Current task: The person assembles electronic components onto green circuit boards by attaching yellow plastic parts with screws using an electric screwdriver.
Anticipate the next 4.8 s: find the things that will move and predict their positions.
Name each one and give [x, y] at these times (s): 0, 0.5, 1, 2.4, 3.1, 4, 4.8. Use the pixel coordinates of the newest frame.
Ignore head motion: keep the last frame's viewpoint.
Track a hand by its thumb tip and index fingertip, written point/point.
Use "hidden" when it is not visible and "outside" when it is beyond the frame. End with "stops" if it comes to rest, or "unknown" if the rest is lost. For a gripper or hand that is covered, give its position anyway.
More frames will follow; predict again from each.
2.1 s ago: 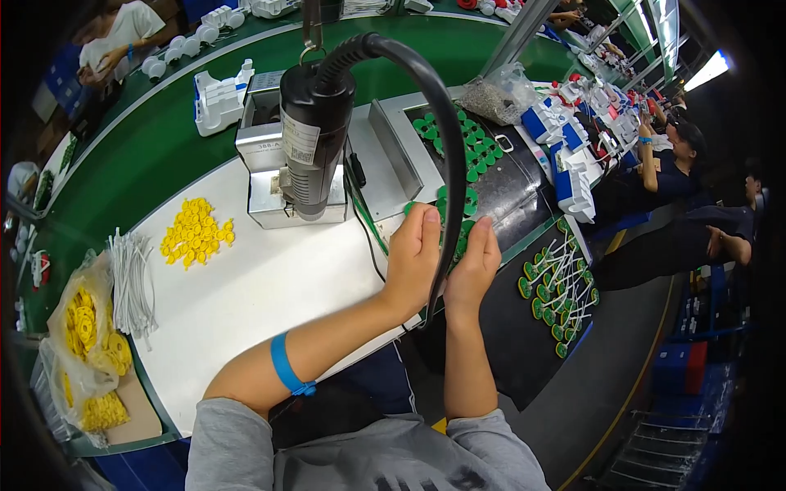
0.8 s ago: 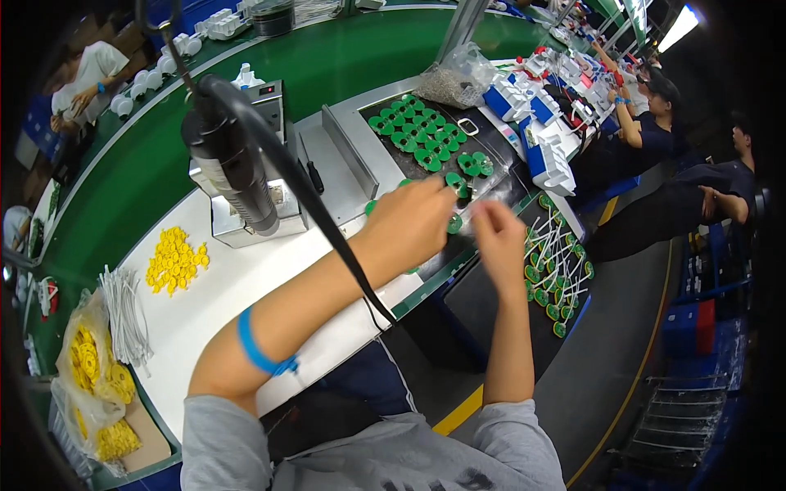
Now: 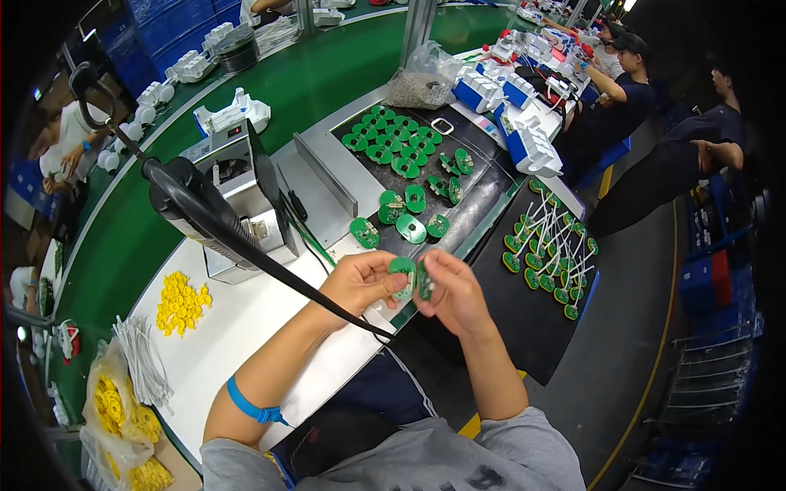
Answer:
bunch of small green circuit boards: [418, 215] [428, 199] [454, 162] [464, 162] stops
green circuit board strip: [377, 149] [377, 149] [377, 149] [400, 221] [389, 248] [380, 253] [379, 194]
green circuit board strip: [392, 140] [392, 140] [392, 140] [439, 227] [427, 256] [410, 254] [406, 219]
green circuit board strip: [409, 130] [409, 130] [409, 130] [491, 232] [472, 256] [437, 234] [452, 257]
left hand: [405, 278]/[410, 274] [421, 267]/[423, 227] [467, 224]/[459, 186] [324, 204]/[380, 203] [395, 250]/[400, 242] [352, 225]/[377, 227] [397, 164]/[391, 125]
right hand: [435, 254]/[424, 261] [471, 188]/[486, 173] [458, 171]/[458, 154] [448, 244]/[464, 232] [495, 225]/[464, 223] [441, 215]/[421, 212] [434, 258]/[438, 235]

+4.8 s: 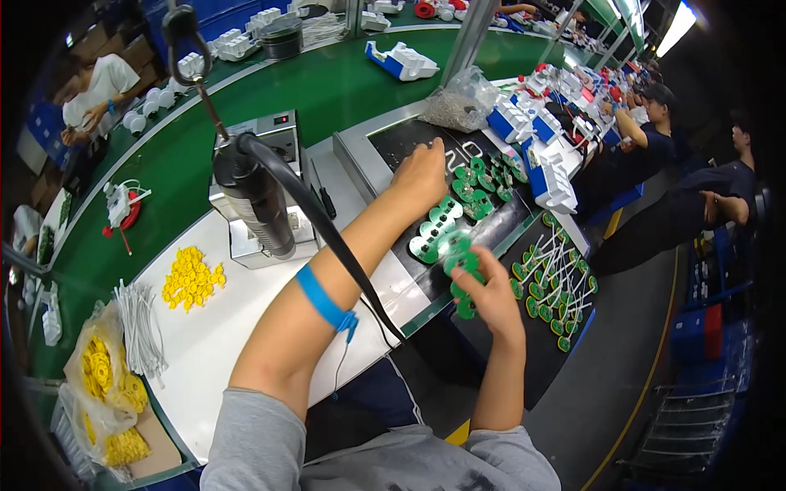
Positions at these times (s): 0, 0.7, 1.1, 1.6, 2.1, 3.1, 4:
green circuit board strip: [407, 199] [411, 158] stops
green circuit board strip: [435, 230] [437, 239] [435, 185] [437, 176] stops
green circuit board strip: [463, 273] [480, 266] [480, 245] [458, 229] stops
yellow oval plastic housing: hidden hidden hidden hidden hidden [204, 403] [234, 367]
small yellow plastic button: hidden hidden hidden hidden hidden [202, 346] [239, 363]
left hand: [432, 177]/[432, 140] [446, 234]/[439, 203] [415, 250]/[422, 211] [223, 478]/[218, 466] [157, 484]/[149, 468] [202, 406]/[191, 376] [245, 383]/[212, 330]
right hand: [455, 269]/[460, 249] [477, 258]/[487, 247] [482, 264]/[491, 247] [436, 331]/[449, 300] [404, 476]/[405, 462] [204, 360]/[204, 347] [244, 358]/[244, 353]

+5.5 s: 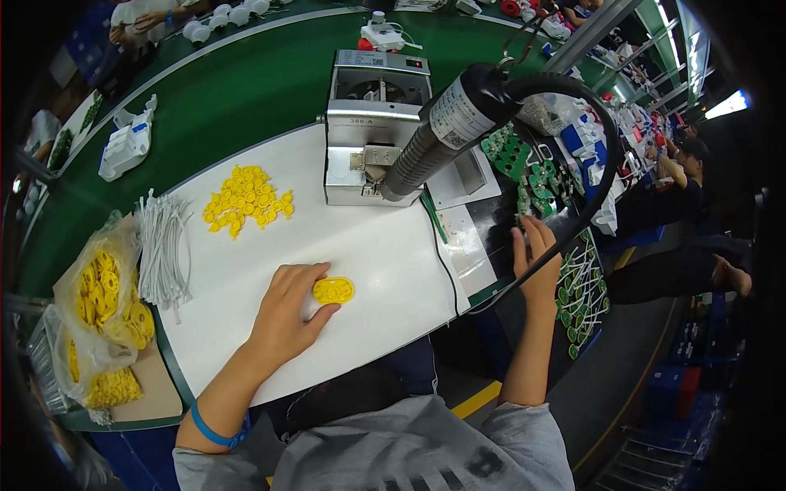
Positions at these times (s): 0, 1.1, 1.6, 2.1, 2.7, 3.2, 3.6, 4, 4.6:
green circuit board strip: [524, 211] [508, 211] stops
yellow oval plastic housing: [333, 290] [314, 306] [303, 305] [309, 295] [322, 285] [322, 286] [317, 288] [313, 293] [330, 245]
small yellow plastic button: [335, 290] [316, 306] hidden hidden hidden hidden hidden hidden hidden
small oval green circuit board: hidden [521, 369] [317, 307] [311, 296] [324, 289] [323, 289] [319, 292] [314, 294] [333, 244]
left hand: [330, 308]/[326, 267] [317, 323]/[309, 282] [313, 323]/[296, 272] [315, 315]/[292, 266] [305, 295]/[314, 285] [304, 296]/[314, 286] [304, 296]/[309, 288] [318, 301]/[310, 278] [335, 260]/[328, 236]
right hand: [517, 233]/[523, 220] [542, 362]/[520, 358] [326, 300]/[320, 287] [320, 286]/[319, 281] [330, 277]/[328, 281] [327, 277]/[327, 285] [325, 278]/[324, 284] [334, 273]/[330, 272] [416, 118]/[387, 101]

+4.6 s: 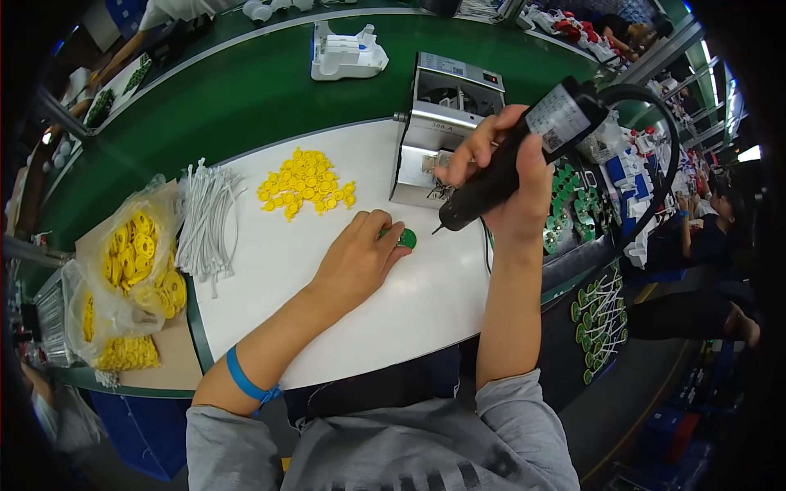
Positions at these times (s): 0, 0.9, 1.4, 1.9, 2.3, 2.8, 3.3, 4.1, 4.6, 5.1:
black electric screwdriver: [522, 153] [502, 105] [500, 82] [512, 155] [488, 120] [478, 135] [460, 200] [446, 181] [495, 105] [482, 155]
left hand: [403, 253]/[401, 230] [400, 251]/[394, 229] [397, 249]/[394, 227] [395, 251]/[389, 228] [393, 252]/[387, 230] [388, 252]/[382, 230] [390, 252]/[384, 230] [393, 250]/[389, 228] [399, 248]/[396, 225] [399, 249]/[394, 212]
right hand: [533, 141]/[500, 118] [454, 76]/[472, 74] [436, 63]/[461, 65] [465, 115]/[476, 123] [445, 84]/[460, 82] [439, 96]/[450, 100] [427, 177]/[447, 157] [422, 173]/[430, 156] [460, 72]/[468, 75] [463, 120]/[468, 121]

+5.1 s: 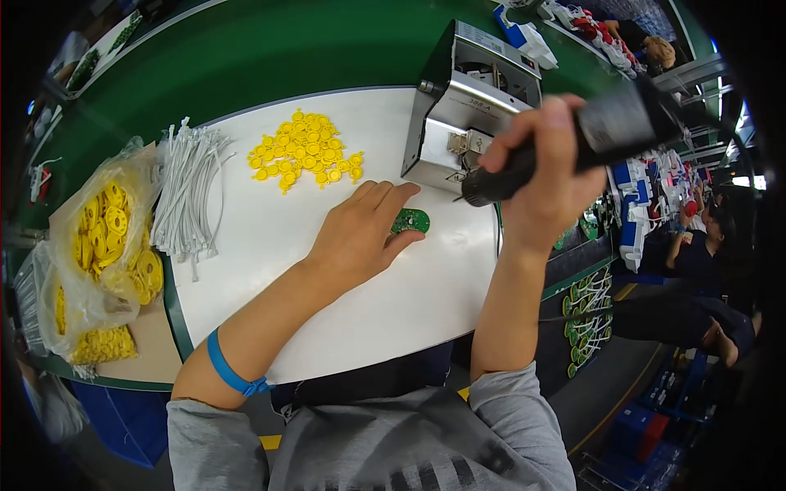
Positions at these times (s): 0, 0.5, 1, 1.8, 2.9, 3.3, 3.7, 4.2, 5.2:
black electric screwdriver: [567, 145] [570, 91] [539, 154] [489, 158] [610, 148] stops
yellow oval plastic housing: [410, 222] [407, 217] [401, 217] [397, 221] [108, 202] [111, 197] [289, 226] [330, 223] [436, 318]
small oval green circuit board: [410, 222] [407, 217] [401, 217] [397, 221] [110, 208] [109, 203] [290, 232] [335, 226] [432, 320]
short white cable: hidden hidden hidden hidden hidden [115, 230] [346, 266] [378, 250] [438, 399]
left hand: [417, 233]/[416, 190] [411, 230]/[408, 187] [409, 231]/[400, 185] [403, 235]/[393, 184] [96, 207]/[95, 187] [96, 198]/[103, 180] [275, 224]/[269, 212] [334, 240]/[336, 201] [435, 320]/[444, 290]
right hand: [555, 98]/[550, 99] [540, 47]/[537, 48] [492, 117]/[494, 97] [415, 151]/[431, 136] [191, 265]/[184, 255] [155, 257]/[142, 251] [318, 257]/[313, 248] [367, 246]/[368, 243] [457, 360]/[450, 329]

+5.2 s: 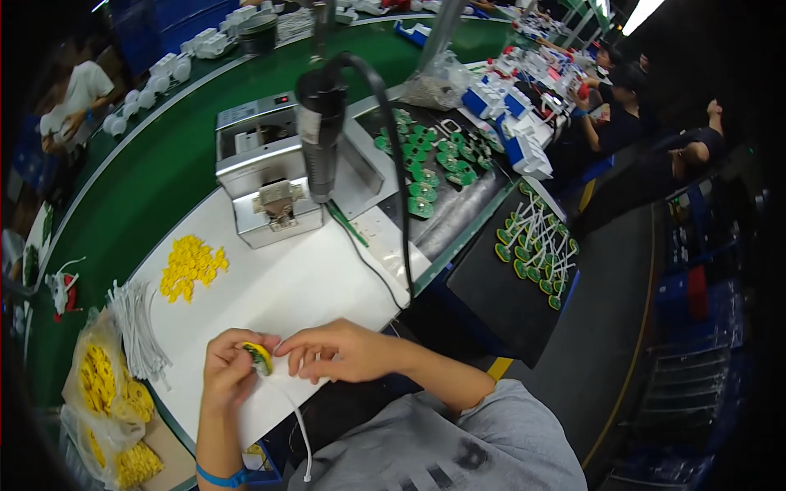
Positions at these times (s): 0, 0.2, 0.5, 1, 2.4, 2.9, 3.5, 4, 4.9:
yellow oval plastic housing: [257, 357] [358, 359] [522, 286] hidden hidden hidden hidden hidden hidden
small oval green circuit board: [254, 360] [359, 364] [522, 286] hidden hidden hidden hidden hidden hidden
short white cable: [298, 415] [432, 352] [543, 271] hidden hidden hidden hidden hidden hidden
yellow oval plastic housing: hidden hidden hidden hidden [187, 379] [240, 349] [243, 342] [255, 330] [254, 333]
small yellow plastic button: hidden hidden hidden hidden [231, 340] [255, 320] [249, 336] [257, 329] [256, 332]
left hand: [250, 360]/[259, 336] [360, 388]/[343, 337] [333, 405]/[314, 344] [81, 389]/[76, 379] [179, 382]/[174, 364] [257, 358]/[222, 307] [260, 355]/[221, 297] [265, 347]/[255, 324] [263, 348]/[251, 319]
right hand: [306, 381]/[285, 360] [374, 377]/[363, 344] [522, 287]/[522, 280] [508, 296]/[509, 300] [234, 343]/[230, 331] [258, 319]/[259, 313] [256, 336]/[255, 322] [417, 287]/[410, 299] [405, 213]/[400, 205]

